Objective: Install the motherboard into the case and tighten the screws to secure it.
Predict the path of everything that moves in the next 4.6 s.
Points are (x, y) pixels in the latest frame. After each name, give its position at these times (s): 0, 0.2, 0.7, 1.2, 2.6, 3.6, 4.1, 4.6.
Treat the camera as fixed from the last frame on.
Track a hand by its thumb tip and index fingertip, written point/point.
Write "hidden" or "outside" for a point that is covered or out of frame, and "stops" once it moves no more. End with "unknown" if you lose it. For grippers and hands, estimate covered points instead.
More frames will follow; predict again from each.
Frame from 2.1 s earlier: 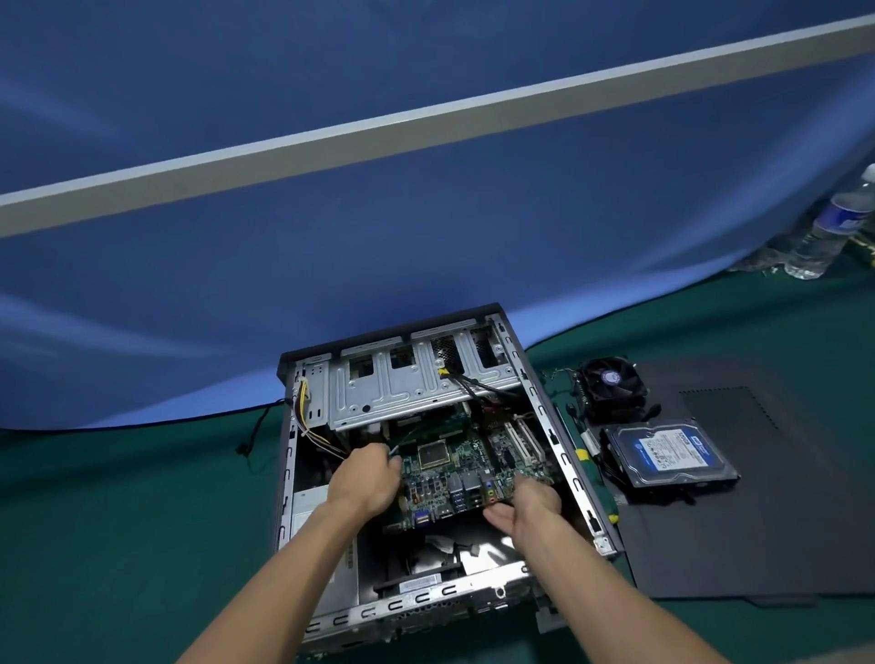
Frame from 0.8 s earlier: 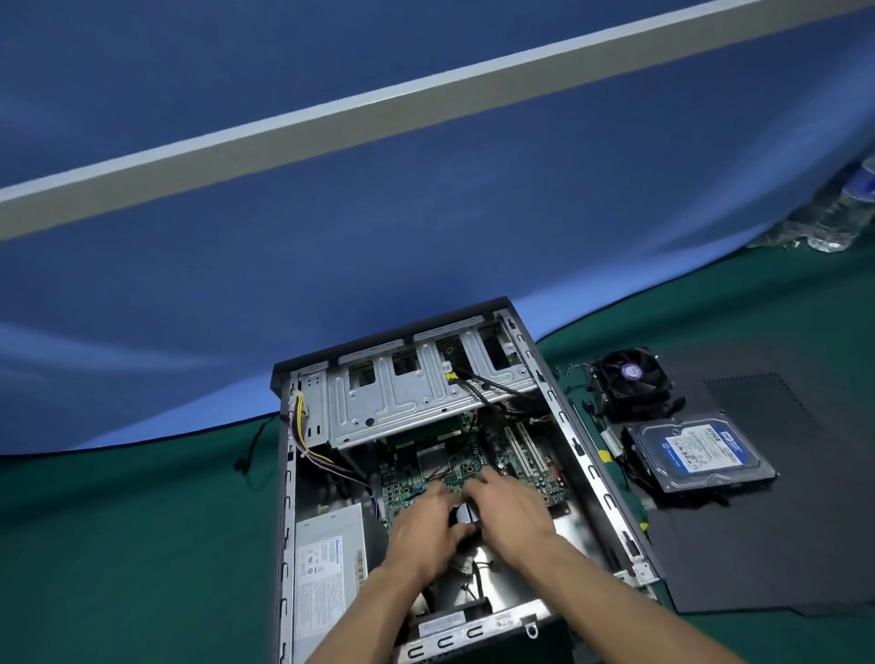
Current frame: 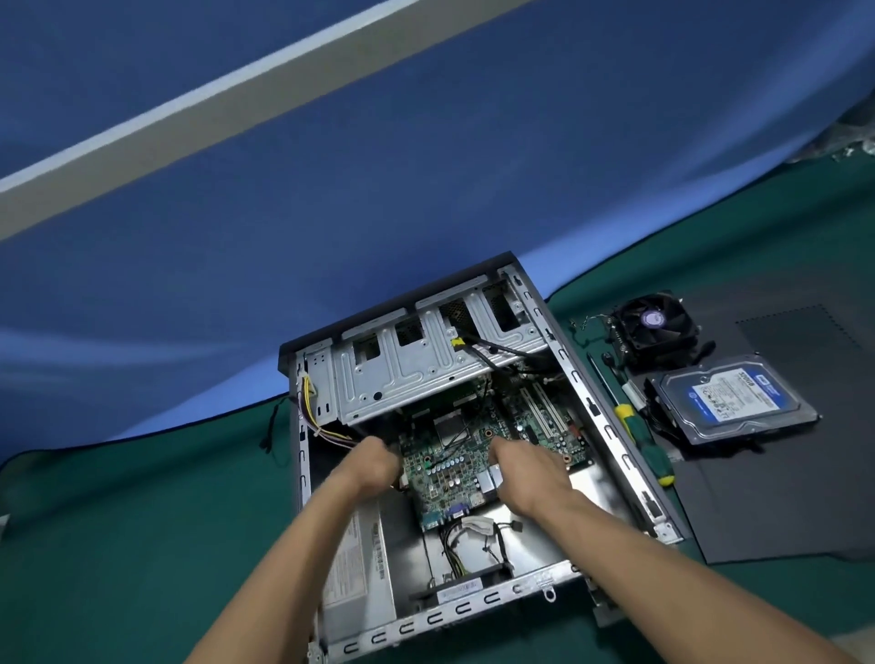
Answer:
green motherboard: (481, 445) (486, 448) (489, 448) (480, 443) (481, 444) (472, 440) (482, 448) (493, 465)
yellow and black power cable: hidden hidden hidden hidden (419, 455) (391, 484) stops
left hand: (391, 458)/(394, 478) (380, 466)/(398, 475) (410, 475)/(417, 469) (419, 481)/(401, 473) (417, 441)/(414, 445) (506, 521)/(481, 523) (490, 515)/(479, 523) (484, 499)/(472, 511)
right hand: (514, 476)/(491, 453) (527, 478)/(502, 457) (503, 505)/(498, 460) (486, 488)/(495, 451) (479, 489)/(493, 458) (499, 500)/(494, 476) (522, 497)/(511, 487) (520, 520)/(523, 514)

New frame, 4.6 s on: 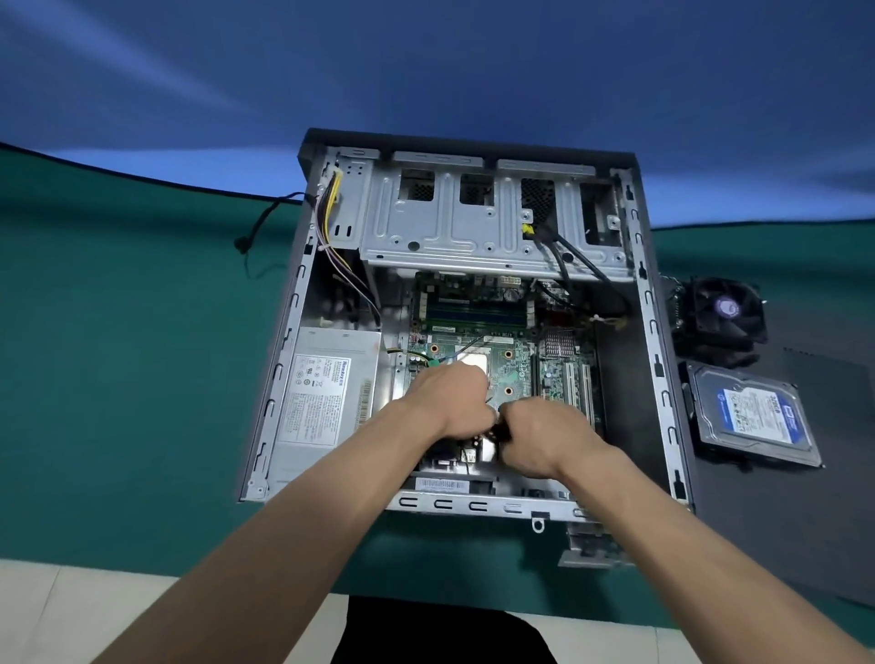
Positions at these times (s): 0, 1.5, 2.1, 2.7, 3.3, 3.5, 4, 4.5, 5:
green motherboard: (500, 376) (505, 400) (501, 398) (504, 405) stops
yellow and green screwdriver: (657, 388) (657, 388) (657, 388) (657, 388) (657, 388) (657, 388) (657, 388) (648, 387) (640, 385)
left hand: (477, 405)/(466, 411) (478, 356)/(469, 317) (473, 359)/(466, 321) (478, 375)/(473, 326) (473, 366)/(468, 321) (479, 355)/(474, 321) (687, 319)/(671, 337) (655, 326)/(675, 339) (653, 321)/(668, 338)
right hand: (505, 439)/(509, 435) (539, 391)/(550, 400) (545, 389)/(550, 396) (551, 400)/(550, 404) (574, 344)/(563, 343) (658, 342)/(651, 330) (699, 408)/(691, 406) (657, 421)/(662, 397) (622, 382)/(629, 401)

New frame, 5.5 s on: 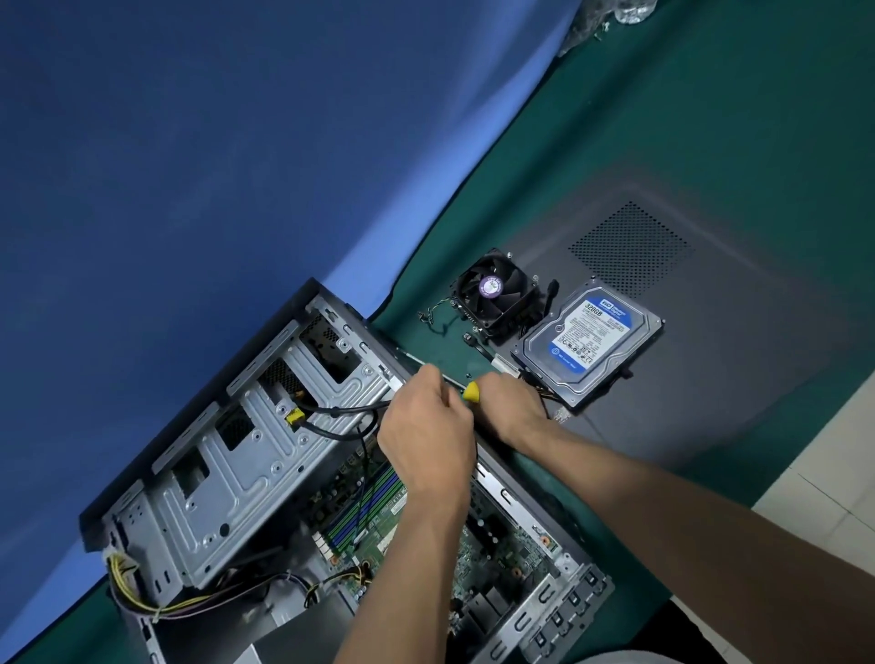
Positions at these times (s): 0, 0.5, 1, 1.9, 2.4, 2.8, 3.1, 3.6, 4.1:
yellow and green screwdriver: (473, 393) (500, 385) (469, 330) (309, 445) (308, 496) (296, 507) (287, 524) (256, 574) (307, 506)
small metal screw: hidden hidden hidden hidden (204, 556) (176, 575) (174, 585) (177, 642) (259, 594)
left hand: (434, 393)/(434, 413) (432, 387)/(438, 412) (403, 337)/(411, 322) (207, 497)/(217, 499) (186, 562)/(190, 557) (178, 568)/(185, 560) (169, 581)/(184, 565) (190, 605)/(203, 583) (301, 529)/(315, 521)
right hand: (489, 398)/(481, 399) (476, 392)/(487, 407) (416, 340)/(429, 349) (302, 478)/(307, 479) (288, 535)/(267, 483) (277, 550)/(281, 500) (272, 569)/(287, 524) (289, 552)/(248, 531) (296, 473)/(310, 461)

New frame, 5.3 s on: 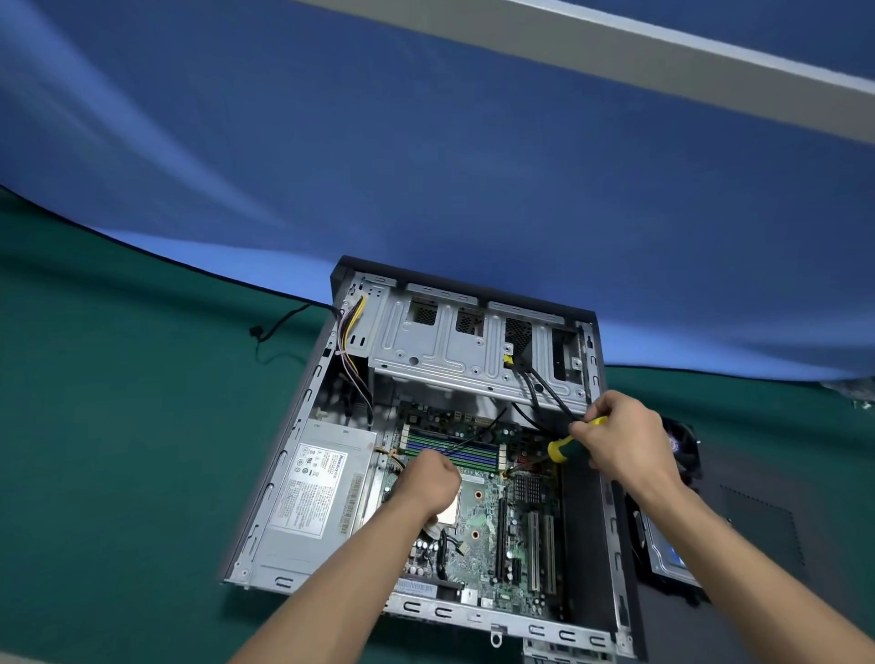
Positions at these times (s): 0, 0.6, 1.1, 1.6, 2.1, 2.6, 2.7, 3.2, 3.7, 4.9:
yellow and green screwdriver: (559, 450) (556, 452) (537, 449) (531, 449) (533, 455) (543, 457) (546, 460) (550, 461) (547, 460) (534, 460)
left hand: (445, 478)/(459, 480) (447, 473)/(453, 479) (448, 474)/(453, 478) (443, 472)/(448, 475) (441, 473)/(446, 477) (451, 476)/(448, 485) (451, 476)/(450, 484) (450, 476)/(443, 485) (450, 476)/(442, 491) (449, 480)/(442, 496)
right hand: (572, 423)/(587, 425) (565, 424)/(581, 417) (533, 423)/(556, 405) (524, 411)/(554, 395) (526, 414)/(547, 410) (545, 427)/(561, 423) (548, 421)/(569, 421) (559, 413)/(578, 421) (556, 412)/(575, 426) (538, 425)/(550, 407)

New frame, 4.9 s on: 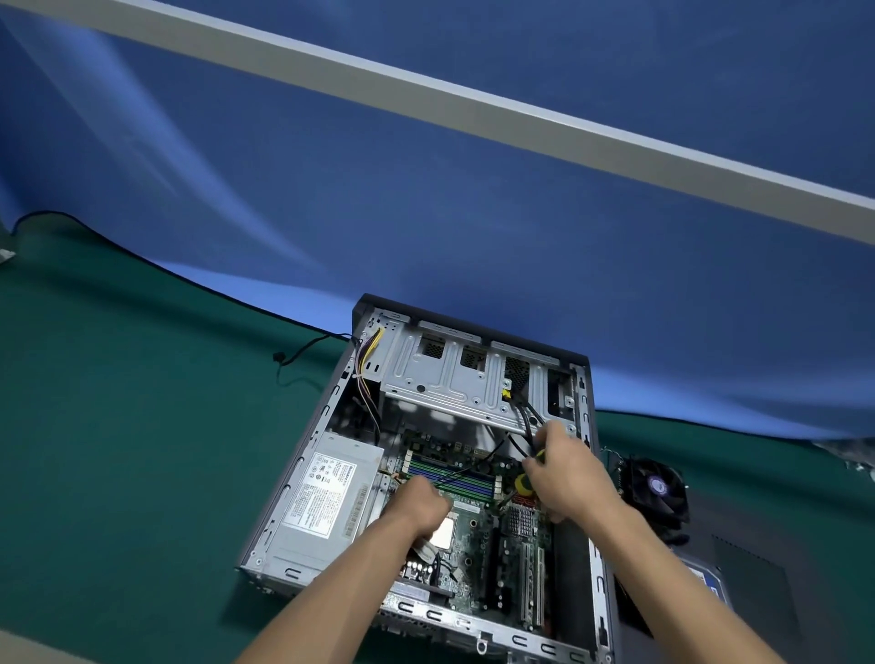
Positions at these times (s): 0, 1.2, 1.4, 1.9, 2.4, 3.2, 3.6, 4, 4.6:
yellow and green screwdriver: (525, 485) (533, 488) (536, 488) (541, 491) (531, 485) (541, 484) (526, 482) (541, 506) (644, 516)
left hand: (446, 503)/(439, 516) (445, 502)/(441, 515) (446, 504)/(442, 517) (445, 504)/(441, 519) (445, 505)/(441, 521) (444, 508)/(443, 519) (444, 508)/(443, 519) (449, 503)/(448, 520) (617, 487)/(597, 505)
right hand: (529, 451)/(541, 436) (538, 459)/(554, 457) (548, 444)/(561, 454) (556, 451)/(571, 462) (540, 457)/(550, 446) (551, 450)/(567, 454) (527, 449)/(546, 455) (561, 497)/(557, 501) (608, 506)/(630, 538)

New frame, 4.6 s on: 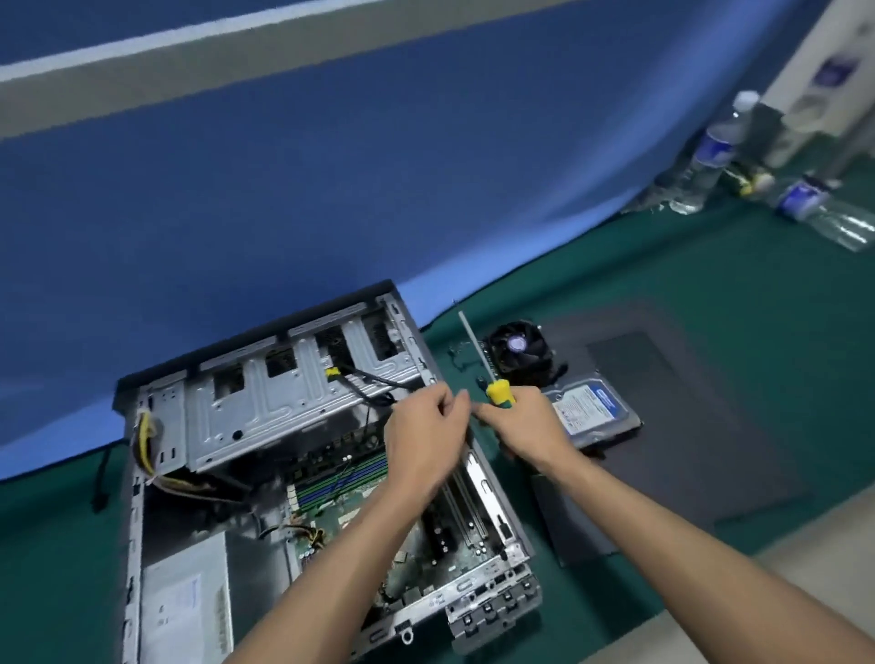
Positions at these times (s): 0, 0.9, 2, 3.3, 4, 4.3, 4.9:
yellow and green screwdriver: (499, 393) (474, 417) (474, 372) (335, 427) (329, 431) (339, 435) (344, 441)
small metal screw: hidden hidden hidden (222, 412) (222, 413) (242, 438) (288, 485)
left hand: (459, 390)/(443, 424) (461, 372)/(452, 411) (424, 374)/(443, 406) (225, 414)/(238, 400) (225, 407)/(240, 398) (248, 438)/(263, 431) (307, 478)/(326, 469)
right hand: (470, 405)/(496, 422) (463, 427)/(470, 433) (442, 379)/(447, 394) (325, 433)/(345, 422) (313, 434)/(340, 447) (366, 419)/(359, 416) (344, 415)/(363, 406)

